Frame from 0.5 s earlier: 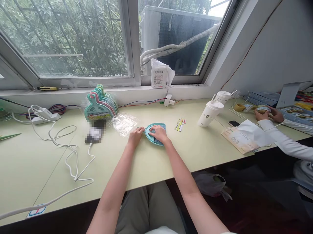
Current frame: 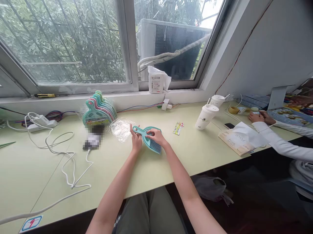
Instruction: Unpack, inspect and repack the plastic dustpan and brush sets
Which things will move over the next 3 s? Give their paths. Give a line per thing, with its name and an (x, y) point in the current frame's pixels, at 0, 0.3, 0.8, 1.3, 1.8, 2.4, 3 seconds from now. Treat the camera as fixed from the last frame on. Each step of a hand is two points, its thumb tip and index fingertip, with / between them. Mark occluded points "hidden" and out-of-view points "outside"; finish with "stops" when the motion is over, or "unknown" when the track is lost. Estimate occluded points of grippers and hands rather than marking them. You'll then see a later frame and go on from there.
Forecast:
teal dustpan and brush set: (151, 138) (152, 135) (142, 130) (136, 128) stops
colorful label card: (179, 128) (179, 128) (158, 127) (153, 133) (154, 132) (142, 133) (142, 133)
left hand: (141, 134)/(132, 124) (148, 134)/(145, 128) (137, 131)/(137, 128) (131, 129)/(131, 127) (130, 128)/(132, 127) (133, 129)/(136, 126) (138, 135)/(135, 129)
right hand: (146, 136)/(147, 134) (150, 129)/(149, 129) (164, 133)/(158, 131) (157, 132)/(155, 129) (156, 132)/(159, 128) (142, 135)/(142, 128) (145, 133)/(151, 124)

